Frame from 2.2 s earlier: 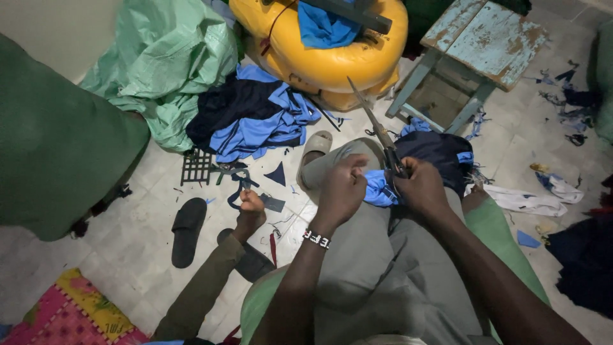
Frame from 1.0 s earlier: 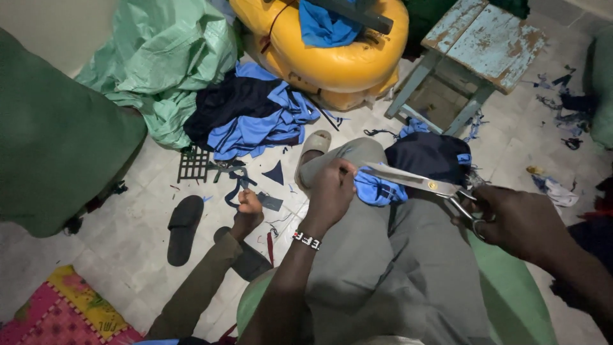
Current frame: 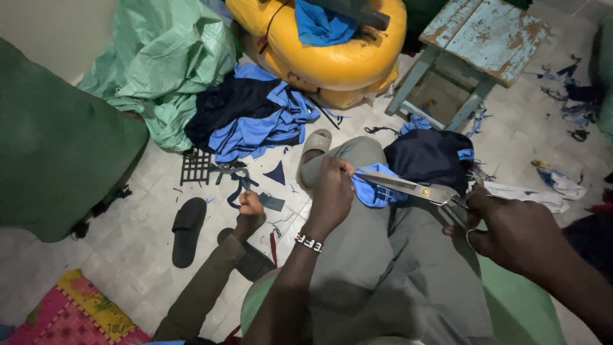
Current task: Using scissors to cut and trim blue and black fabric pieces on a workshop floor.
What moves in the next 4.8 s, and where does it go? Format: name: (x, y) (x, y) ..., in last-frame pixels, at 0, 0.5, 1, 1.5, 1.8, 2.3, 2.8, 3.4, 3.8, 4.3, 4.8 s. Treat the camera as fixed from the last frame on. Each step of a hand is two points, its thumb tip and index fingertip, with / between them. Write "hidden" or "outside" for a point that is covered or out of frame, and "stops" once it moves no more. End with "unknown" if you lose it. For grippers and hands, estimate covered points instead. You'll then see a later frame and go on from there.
large metal scissors with black handles: (424, 192) (423, 191) (419, 191) (402, 146) (383, 128) (410, 143) (457, 159) (460, 213) (456, 212) (443, 208) (442, 207)
blue and navy garment: (417, 163) (418, 164) (418, 163) (417, 163) (420, 156) (420, 161) (424, 152) (435, 153) (433, 153) stops
left hand: (349, 164)/(352, 172) (342, 165)/(350, 172) (344, 163)/(351, 172) (305, 182)/(295, 155) (367, 180)/(366, 174) (380, 167)/(380, 195) (400, 154)/(388, 129) (420, 187)/(404, 163) (416, 189)/(401, 158) (415, 191)/(400, 159) (414, 193)/(398, 160)
right hand: (469, 236)/(477, 223) (464, 235)/(480, 225) (474, 225)/(473, 203) (418, 186)/(437, 188) (375, 173)/(389, 175) (393, 199)/(405, 193) (439, 198)/(442, 194) (473, 254)/(503, 261) (461, 265)/(503, 262) (443, 260)/(480, 253) (442, 265)/(486, 253)

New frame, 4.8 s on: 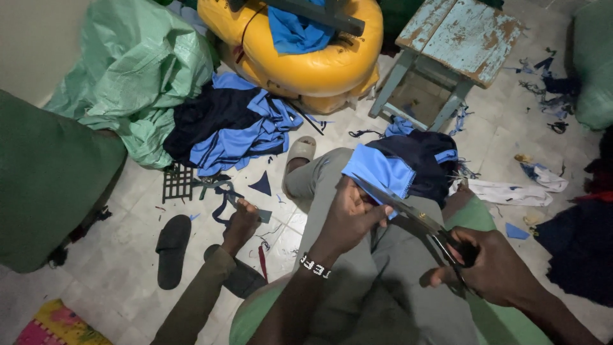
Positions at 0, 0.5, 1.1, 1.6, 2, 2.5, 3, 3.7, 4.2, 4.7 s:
large metal scissors with black handles: (422, 218) (422, 219) (426, 221) (431, 212) (447, 213) (441, 225) (442, 229) (433, 233) (432, 234) (421, 235)
blue and navy garment: (404, 167) (404, 166) (405, 168) (407, 164) (412, 162) (416, 168) (419, 168) (414, 169) stops
left hand: (391, 208)/(375, 173) (391, 209)/(372, 172) (380, 191)/(377, 180) (395, 198)/(382, 169) (416, 194)/(406, 178) (409, 207)/(394, 186) (406, 196)/(405, 189) (404, 217)/(385, 176) (405, 230)/(387, 208) (382, 209)/(368, 172)
right hand: (426, 278)/(468, 263) (428, 287)/(465, 264) (431, 281)/(464, 274) (429, 276)/(472, 259) (431, 278)/(481, 265) (431, 289)/(474, 277) (429, 287)/(479, 282) (428, 294)/(472, 283) (425, 292)/(472, 282) (418, 289)/(462, 284)

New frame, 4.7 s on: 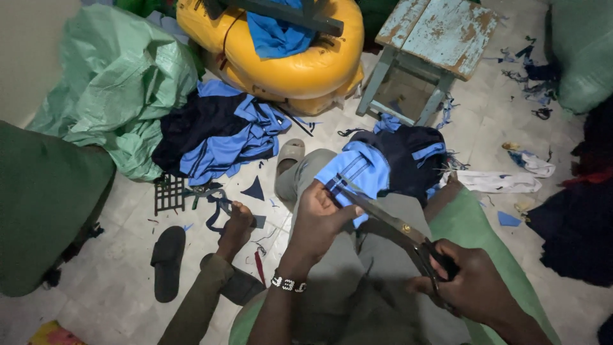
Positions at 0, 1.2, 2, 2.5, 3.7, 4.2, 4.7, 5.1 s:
large metal scissors with black handles: (406, 230) (402, 230) (410, 232) (408, 232) (411, 235) (408, 234) (408, 226) (417, 185)
blue and navy garment: (388, 165) (382, 165) (383, 165) (385, 164) (385, 164) (384, 164) (379, 166) (365, 164)
left hand: (363, 208)/(348, 171) (367, 212)/(360, 186) (373, 211)/(365, 187) (374, 215)/(358, 178) (374, 219)/(357, 186) (375, 220)/(358, 200) (362, 216)/(354, 198) (327, 194)/(295, 165)
right hand: (407, 284)/(449, 275) (402, 291)/(438, 270) (409, 298)/(440, 272) (412, 304)/(444, 280) (415, 303)/(434, 280) (410, 294)/(440, 279) (411, 274)/(444, 273) (404, 223)/(427, 234)

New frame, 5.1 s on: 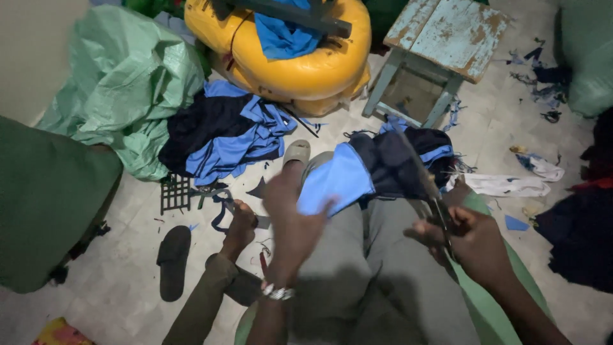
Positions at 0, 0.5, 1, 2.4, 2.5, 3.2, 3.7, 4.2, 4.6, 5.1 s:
large metal scissors with black handles: (431, 190) (517, 167) (579, 176) (461, 173) (459, 173) (447, 208) (447, 204) (415, 159) (406, 155) (412, 152)
blue and navy garment: (378, 168) (431, 190) (440, 190) (427, 181) (425, 181) (425, 178) (425, 177) (417, 181) (425, 174) (430, 172)
left hand: (340, 198)/(308, 168) (393, 207)/(394, 201) (357, 195)/(365, 183) (375, 197)/(377, 189) (375, 194)/(377, 185) (359, 191)/(365, 191) (358, 185)/(356, 189) (361, 183)/(359, 188) (292, 169)/(296, 175) (361, 196)/(355, 192)
right hand: (417, 229)/(441, 240) (472, 227)/(479, 207) (523, 207)/(538, 212) (438, 217)/(455, 226) (437, 216)/(453, 224) (471, 260)/(503, 244) (488, 251)/(505, 231) (426, 213)/(437, 185) (418, 199)/(423, 195) (414, 193)/(421, 194)

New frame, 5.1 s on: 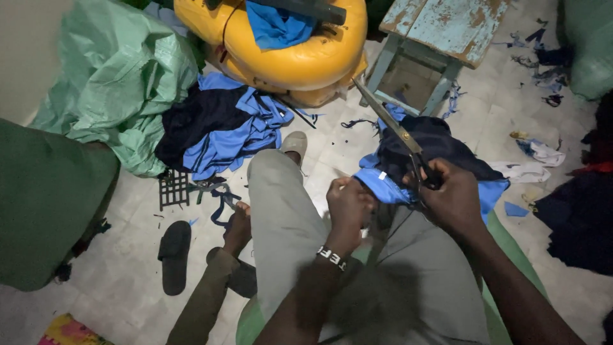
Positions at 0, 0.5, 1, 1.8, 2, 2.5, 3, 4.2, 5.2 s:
large metal scissors with black handles: (409, 142) (414, 138) (406, 137) (390, 141) (420, 129) (461, 123) (449, 122) (475, 212) (474, 215)
blue and navy garment: (427, 161) (419, 162) (408, 164) (413, 162) (406, 162) (414, 163) (416, 161) stops
left hand: (359, 187)/(353, 183) (393, 176)/(388, 176) (387, 180)/(374, 187) (354, 175)/(342, 153) (380, 178)/(363, 157) (377, 175)/(378, 179) (400, 166)/(407, 154) (394, 161)/(404, 164) (381, 175)/(392, 169)
right hand: (412, 183)/(419, 184) (394, 185)/(420, 180) (393, 176)/(408, 178) (397, 192)/(405, 184) (406, 167)/(418, 173) (440, 145)/(451, 163) (441, 145)/(454, 164) (498, 269)/(519, 261) (481, 269)/(508, 271)

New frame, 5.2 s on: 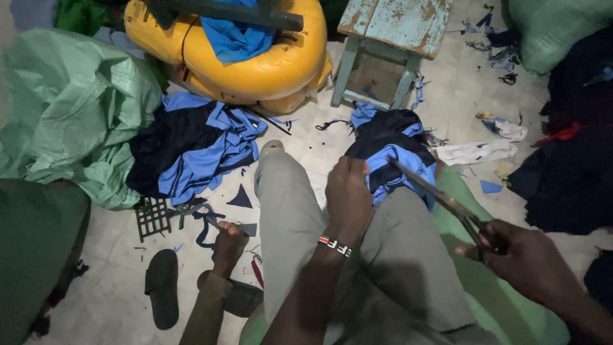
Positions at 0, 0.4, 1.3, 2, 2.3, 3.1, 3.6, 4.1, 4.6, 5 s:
large metal scissors with black handles: (450, 203) (445, 211) (449, 206) (413, 142) (397, 143) (360, 139) (364, 134) stops
blue and navy garment: (391, 157) (390, 154) (392, 153) (395, 152) (381, 158) (335, 161) (344, 158) stops
left hand: (357, 178)/(366, 171) (381, 175)/(381, 165) (368, 172)/(378, 172) (390, 179)/(373, 167) (315, 152)/(321, 159) (249, 197)/(253, 184) (342, 175)/(339, 168) (330, 175)/(333, 159) (324, 178)/(329, 171) (338, 182)/(334, 175)
right hand: (464, 255)/(489, 252) (448, 262)/(484, 263) (469, 254)/(493, 244) (419, 189)/(424, 182) (407, 187)/(409, 181) (366, 178)/(378, 184) (369, 173)/(377, 179) (365, 175)/(375, 181) stops

